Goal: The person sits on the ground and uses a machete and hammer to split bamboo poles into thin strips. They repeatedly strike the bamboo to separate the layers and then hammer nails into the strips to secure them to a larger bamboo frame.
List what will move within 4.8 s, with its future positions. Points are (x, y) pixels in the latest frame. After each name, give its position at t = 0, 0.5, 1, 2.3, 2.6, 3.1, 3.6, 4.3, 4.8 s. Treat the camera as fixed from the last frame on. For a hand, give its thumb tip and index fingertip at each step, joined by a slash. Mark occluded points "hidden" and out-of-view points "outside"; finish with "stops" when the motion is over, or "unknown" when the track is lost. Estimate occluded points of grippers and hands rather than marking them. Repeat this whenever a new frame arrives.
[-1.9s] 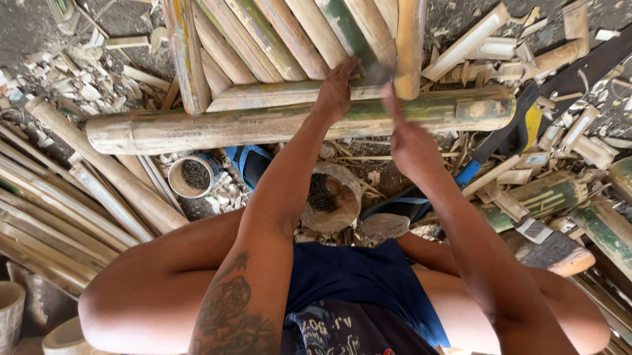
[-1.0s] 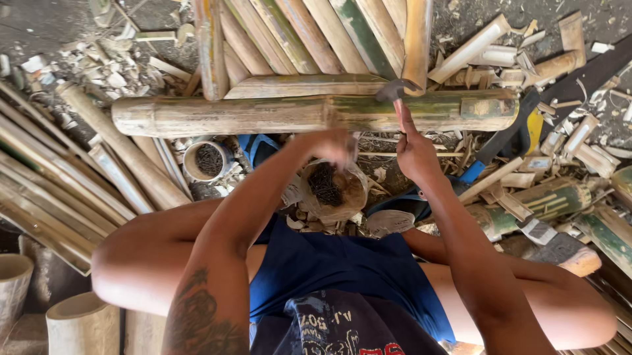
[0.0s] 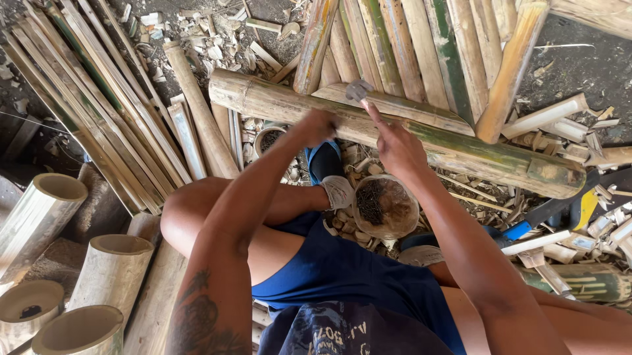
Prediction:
claw hammer: (377, 118) (377, 110) (377, 90) (383, 78) (407, 60) (372, 97) (368, 101) (370, 115) (401, 157)
left hand: (334, 134)/(336, 132) (342, 85)/(339, 81) (343, 83)/(339, 77) (342, 87)/(335, 69) (325, 90)/(330, 67) (326, 86)/(334, 71) (323, 91)/(330, 64) (332, 97)/(332, 61) (352, 96)/(354, 75)
right hand: (385, 140)/(372, 104) (379, 133)/(376, 93) (374, 107)/(376, 62) (375, 101)/(379, 61) (387, 92)/(389, 55) (375, 111)/(373, 77) (376, 111)/(382, 80) (374, 126)/(368, 93) (393, 152)/(403, 149)

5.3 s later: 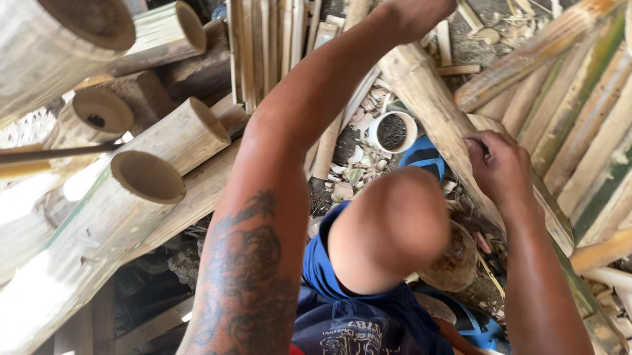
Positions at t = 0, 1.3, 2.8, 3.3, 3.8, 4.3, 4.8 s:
long tan bamboo strip: (348, 49) (492, 94) (454, 297) (457, 291) (462, 284) (461, 281) (469, 263)
left hand: (422, 26)/(414, 25) (567, 63)/(584, 32) (582, 343)/(549, 328) (583, 345)/(557, 326) (577, 340)/(550, 324) (578, 342)/(558, 322) (574, 332)/(551, 313)
right hand: (471, 144)/(471, 136) (520, 201)/(517, 193) (565, 339)/(574, 352) (584, 348)/outside outside outside (572, 347)/outside

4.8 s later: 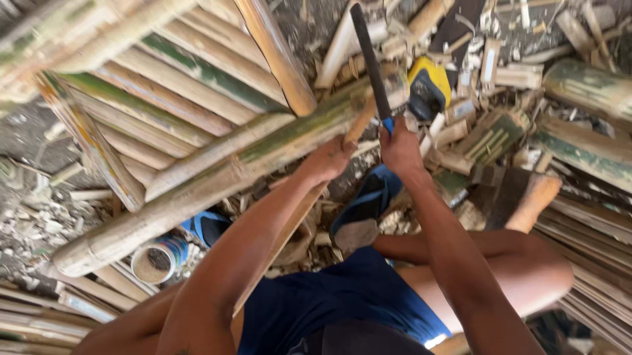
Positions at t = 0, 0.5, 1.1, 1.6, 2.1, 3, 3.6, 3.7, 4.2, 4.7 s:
blue-handled machete: (373, 71) (376, 60) (365, 83) (274, 97) (177, 115) (195, 164) (332, 85) (369, 90) (402, 85) (377, 79)
long tan bamboo strip: (304, 205) (251, 181) (227, 155) (154, 158) (102, 154) (131, 171) (266, 171) (313, 221) (347, 228) (337, 225)
left hand: (355, 139)/(350, 143) (337, 142)/(323, 120) (323, 138)/(319, 119) (154, 122)/(106, 98) (103, 137)/(66, 124) (108, 129)/(63, 121) (270, 95)/(266, 93) (335, 117)/(334, 127) (370, 129)/(367, 144) (366, 132)/(367, 147)
right hand: (384, 128)/(396, 120) (380, 123)/(388, 119) (385, 126)/(397, 116) (293, 148)/(303, 141) (214, 152)/(220, 151) (242, 181)/(246, 171) (339, 145)/(345, 125) (366, 140)/(374, 121) (383, 133)/(394, 121) (381, 127)/(389, 125)

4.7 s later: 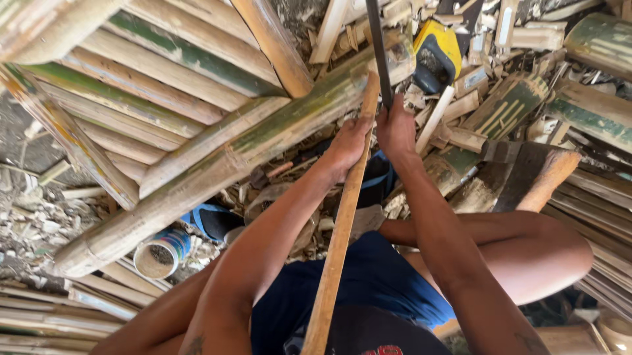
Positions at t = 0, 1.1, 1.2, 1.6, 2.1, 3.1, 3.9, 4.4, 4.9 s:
blue-handled machete: (379, 54) (395, 46) (385, 52) (380, 46) (375, 49) (356, 48) (181, 130) (190, 156) (171, 172)
long tan bamboo strip: (344, 217) (332, 215) (330, 215) (320, 209) (309, 206) (164, 167) (127, 165) (136, 172) (135, 175)
left hand: (370, 115)/(371, 131) (362, 116)/(366, 129) (364, 119)/(365, 130) (358, 120)/(355, 127) (356, 127)/(348, 126) (177, 129)/(148, 88) (92, 121)/(45, 121) (87, 114)/(61, 119) (80, 117)/(65, 119)
right hand: (385, 108)/(394, 105) (385, 106)/(394, 101) (386, 103)/(394, 98) (388, 100)/(397, 91) (383, 102)/(391, 96) (369, 97)/(387, 97) (221, 159)/(229, 152) (228, 162)/(228, 150) (202, 167)/(203, 155)

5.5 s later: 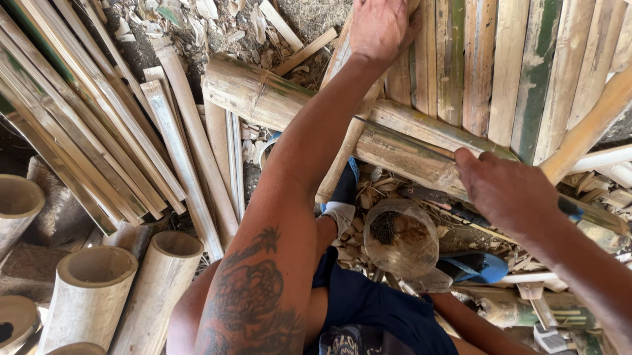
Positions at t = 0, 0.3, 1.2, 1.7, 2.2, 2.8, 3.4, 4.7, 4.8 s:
blue-handled machete: (420, 141) (487, 170) outside outside outside (622, 227) outside outside outside
long tan bamboo strip: (369, 94) (368, 80) (586, 245) (574, 246) (574, 253) (529, 278) (590, 193) (579, 191) (582, 188)
left hand: (416, 13)/outside (398, 8)/outside (520, 257)/(548, 231) (521, 253)/(553, 229) (557, 272)/(571, 246) (543, 282)/(546, 256) (599, 210)/(624, 200) (584, 213)/(589, 203) (583, 210)/(587, 201)
right hand: (464, 175)/(479, 171) (536, 223)/(549, 216) (597, 287)/(610, 287) (599, 280)/(610, 278) (609, 268)/(627, 273) (582, 268)/(600, 270) (588, 278)/(604, 287) (614, 284)/(625, 282) outside

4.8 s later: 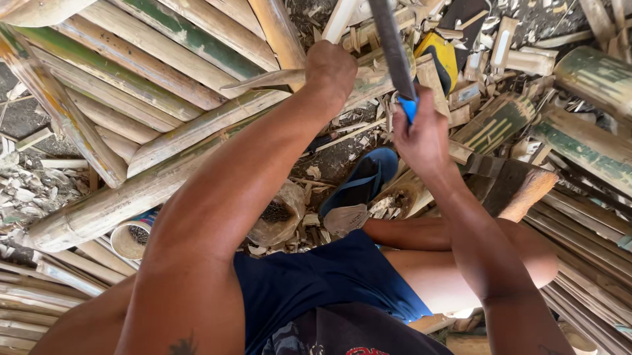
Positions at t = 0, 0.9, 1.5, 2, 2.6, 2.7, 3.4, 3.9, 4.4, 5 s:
blue-handled machete: (393, 49) (363, 51) (364, 56) (367, 54) (378, 45) (380, 45) (378, 48) (382, 59) (237, 71) (212, 67)
long tan bamboo strip: (304, 76) (299, 79) (295, 78) (293, 76) (284, 79) (283, 76) (307, 104) (302, 136) (84, 120) (73, 109)
left hand: (323, 87)/(322, 78) (325, 86)/(320, 75) (321, 81)/(316, 75) (315, 81)/(319, 71) (313, 80)/(312, 73) (313, 79)/(313, 73) (326, 104)/(324, 84) (321, 120)/(314, 103) (111, 144)/(108, 128) (109, 131)/(61, 95)
right hand: (399, 108)/(410, 96) (380, 102)/(392, 94) (384, 110)/(398, 97) (384, 104)/(398, 96) (390, 100)/(400, 92) (389, 96)/(401, 87) (373, 108)/(372, 114) (371, 120)/(375, 124) (275, 137)/(288, 132) (246, 123)/(253, 121)

